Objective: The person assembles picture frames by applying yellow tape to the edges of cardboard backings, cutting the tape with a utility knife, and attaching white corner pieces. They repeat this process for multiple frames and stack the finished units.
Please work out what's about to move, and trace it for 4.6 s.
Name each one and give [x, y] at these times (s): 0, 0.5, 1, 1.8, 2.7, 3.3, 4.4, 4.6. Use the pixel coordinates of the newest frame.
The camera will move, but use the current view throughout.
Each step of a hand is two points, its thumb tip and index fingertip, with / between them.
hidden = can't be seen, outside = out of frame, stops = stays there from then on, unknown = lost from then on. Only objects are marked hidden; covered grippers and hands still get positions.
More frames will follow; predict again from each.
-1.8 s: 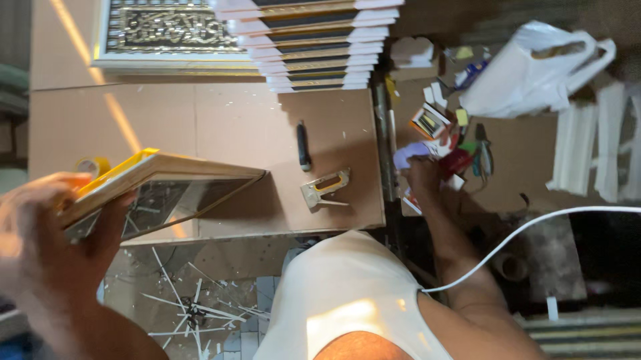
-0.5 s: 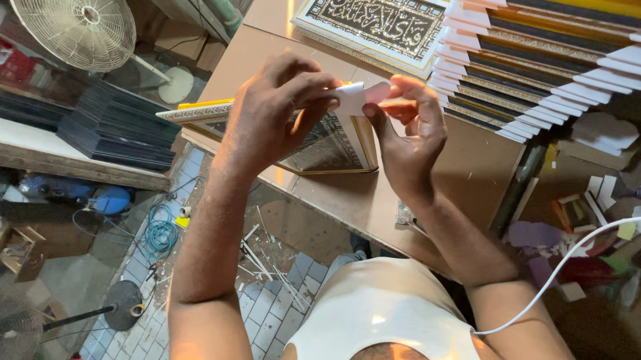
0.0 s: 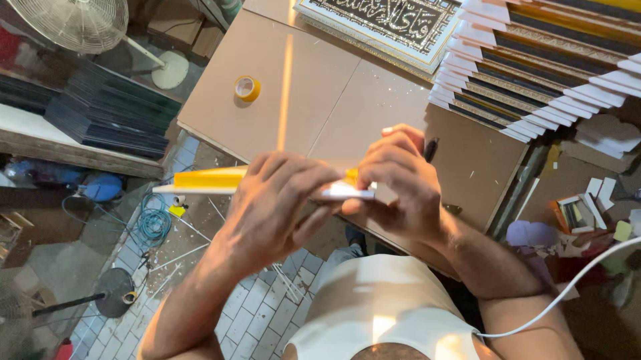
picture frame with yellow-taped backing: [255, 183] [311, 180] [311, 168] [317, 180] [295, 165] [332, 159] [324, 140] [321, 140]
metal staple gun with yellow handle: [420, 212] [420, 212] [420, 212] [403, 228] [455, 215] stops
white paper corner piece: [348, 190] [376, 236] [389, 218] [392, 218] hidden hidden hidden hidden
left hand: [337, 211]/[340, 175] [327, 250]/[335, 228] [384, 231]/[385, 207] [387, 229]/[384, 213] [304, 187]/[297, 187] [348, 158]/[337, 161] [407, 167]/[410, 149] [402, 167]/[408, 155]
right hand: [342, 208]/[364, 183] [380, 239]/[380, 238] [401, 229]/[393, 219] [394, 233]/[410, 233] [401, 213]/[398, 201] [519, 241]/[536, 234] [413, 185]/[423, 184] [412, 184]/[422, 183]

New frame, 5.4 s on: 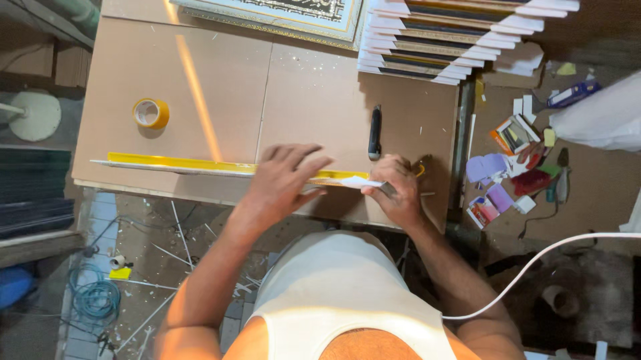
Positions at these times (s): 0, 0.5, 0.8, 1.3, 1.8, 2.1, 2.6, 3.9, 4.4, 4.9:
picture frame with yellow-taped backing: [235, 170] [254, 189] [253, 188] [251, 186] [249, 186] [253, 188] [221, 190] [200, 191] [269, 143] [264, 149]
metal staple gun with yellow handle: [421, 167] [421, 167] [421, 167] [395, 198] [365, 195] [380, 190] [408, 185] stops
white paper corner piece: [361, 182] [322, 171] [321, 169] [315, 165] [311, 167] [322, 163] stops
white paper corner piece: hidden hidden hidden hidden hidden hidden hidden hidden [411, 107] [347, 94]
left hand: [316, 192]/[322, 162] [292, 216]/[302, 189] [350, 202]/[353, 174] [354, 196]/[353, 180] [352, 194]/[352, 178] [313, 193]/[300, 166] [141, 246]/[123, 244] [344, 183]/[345, 152] [330, 123]/[339, 47] [316, 111]/[313, 77]
right hand: [359, 190]/[373, 179] [361, 192]/[356, 187] [362, 193]/[355, 184] [390, 210]/[400, 198] [356, 198]/[374, 199] [367, 200]/[387, 185] [334, 194]/[329, 175] [499, 165]/[504, 162] [434, 128]/[454, 115] [354, 104]/[368, 94]

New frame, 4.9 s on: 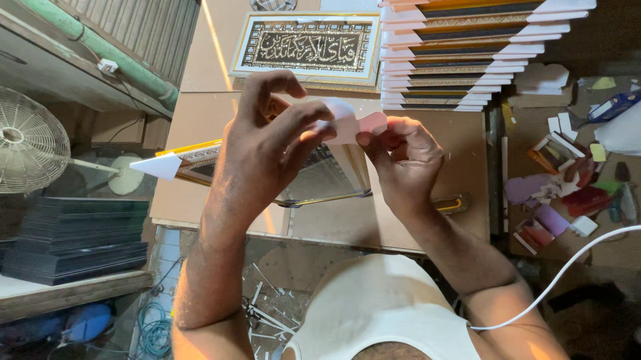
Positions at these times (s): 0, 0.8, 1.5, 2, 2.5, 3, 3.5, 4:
picture frame with yellow-taped backing: [290, 165] [287, 253] [296, 211] [305, 213] [310, 217] [310, 218] [301, 207] [295, 192]
metal staple gun with yellow handle: [449, 205] [449, 205] [449, 205] [431, 214] [409, 230] [411, 229] [445, 202] [449, 198]
white paper corner piece: [349, 122] [326, 298] [383, 232] [389, 224] stops
left hand: [327, 136]/[320, 112] [253, 291]/[261, 261] [361, 255]/[359, 231] [398, 235]/[387, 223] [394, 235]/[386, 224] [394, 236]/[386, 222] [306, 250]/[295, 259] [313, 248]/[310, 234]
right hand: [363, 132]/[373, 123] [335, 319]/[346, 284] [397, 235]/[393, 231] [419, 236]/[413, 212] [406, 239]/[418, 232] [400, 241]/[413, 233] [426, 225]/[435, 209] [421, 228]/[407, 222]

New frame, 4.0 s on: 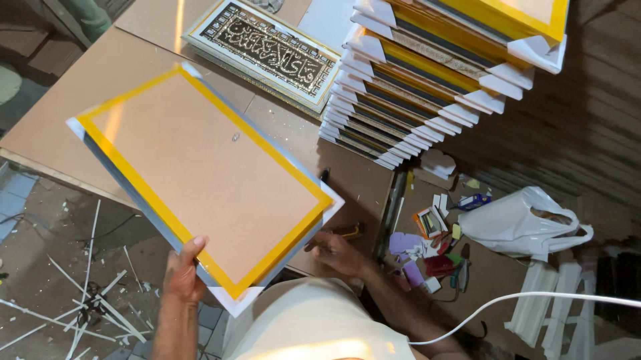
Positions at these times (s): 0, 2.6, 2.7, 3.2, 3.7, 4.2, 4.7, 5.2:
picture frame with calligraphy and grey-edged backing: [265, 52] [265, 52] [265, 52] [254, 47] [227, 99] [227, 103] [197, 155] [172, 195]
roll of yellow tape: hidden [136, 121] [151, 132] [156, 155] [132, 186] [129, 257] [174, 329] [189, 295]
left hand: [202, 241]/[204, 228] [148, 121]/[141, 107] [159, 134]/[152, 122] [165, 163]/[160, 150] [143, 183]/[132, 176] [138, 251]/[124, 247] [184, 322]/[166, 321] [198, 288]/[182, 285]
right hand: [311, 249]/[301, 242] [305, 81]/[311, 74] [294, 93]/[299, 90] [302, 91]/[313, 101] [257, 162]/[258, 169] [254, 162]/[256, 160] [257, 209]/[253, 195] [250, 220]/[231, 210]

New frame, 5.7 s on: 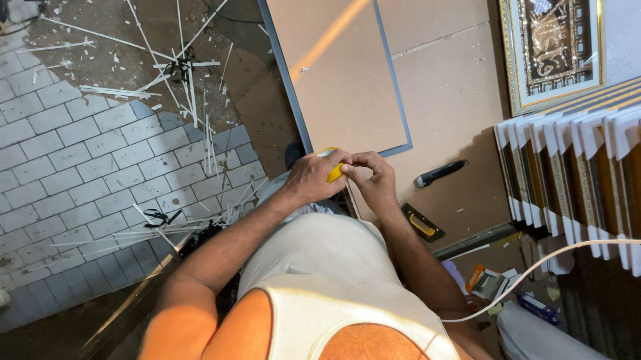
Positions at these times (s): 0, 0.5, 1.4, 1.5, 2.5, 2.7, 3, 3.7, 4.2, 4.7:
picture frame with calligraphy and grey-edged backing: [339, 70] [339, 70] [339, 70] [339, 70] [339, 70] [339, 70] [339, 70] [339, 70] [339, 70] [339, 85]
roll of yellow tape: [332, 167] [297, 184] [304, 177] [304, 177] [308, 175] [310, 176] [308, 175] [300, 174] [304, 140] [312, 142]
black utility knife: [441, 173] [441, 173] [441, 173] [441, 173] [439, 175] [433, 173] [361, 164] [405, 156] [447, 173] [447, 173]
left hand: [347, 174]/[345, 158] [315, 187]/[310, 178] [319, 169]/[316, 172] [319, 169]/[316, 172] [319, 169]/[316, 170] [320, 169]/[316, 172] [319, 169]/[313, 172] [302, 167]/[302, 168] [331, 163]/[319, 143] [327, 170]/[329, 151]
right hand: [344, 169]/[350, 160] [407, 157]/[408, 157] [407, 140]/[411, 140] [407, 141]/[410, 140] [435, 161]/[463, 154] [431, 166]/[445, 162] [363, 174]/[363, 165] [397, 167]/[404, 158] [369, 155]/[363, 142] [385, 150]/[370, 138]

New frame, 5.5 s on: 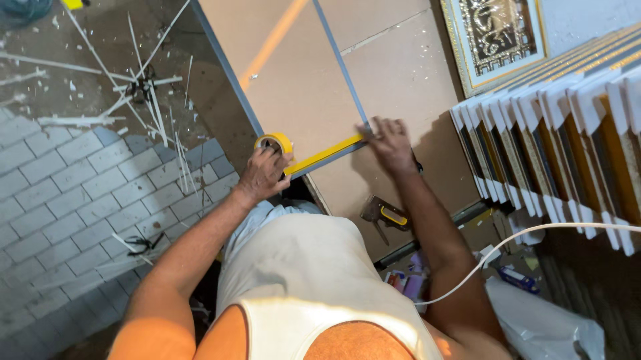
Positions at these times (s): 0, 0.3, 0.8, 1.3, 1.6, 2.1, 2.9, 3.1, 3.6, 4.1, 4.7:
picture frame with calligraphy and grey-edged backing: [280, 70] [293, 72] [302, 84] stops
roll of yellow tape: [273, 148] [299, 155] [326, 159] [262, 115] [185, 6] outside outside outside outside [190, 1] outside
black utility knife: [418, 165] [402, 145] [406, 167] [406, 167] [406, 167] [406, 167] [406, 167] [406, 167] [406, 167] [406, 167] [349, 129]
left hand: [288, 176]/[292, 154] [310, 184]/[316, 158] [320, 164]/[335, 152] [250, 123]/[290, 114] [186, 23]/[196, 26] [193, 15]/[190, 14] [196, 7]/[193, 5] [197, 7]/[193, 6] [197, 7]/[190, 5] [201, 12]/[195, 7] [199, 8]/[200, 7]
right hand: [369, 139]/[359, 127] [402, 155]/[418, 142] [325, 158]/[340, 150] [274, 136]/[278, 136] [305, 200]/[307, 201] [313, 188]/[315, 192] [310, 176]/[326, 187] [255, 103]/[278, 97] [205, 95]/[239, 74] [352, 169]/[381, 174] [329, 106]/[335, 106]

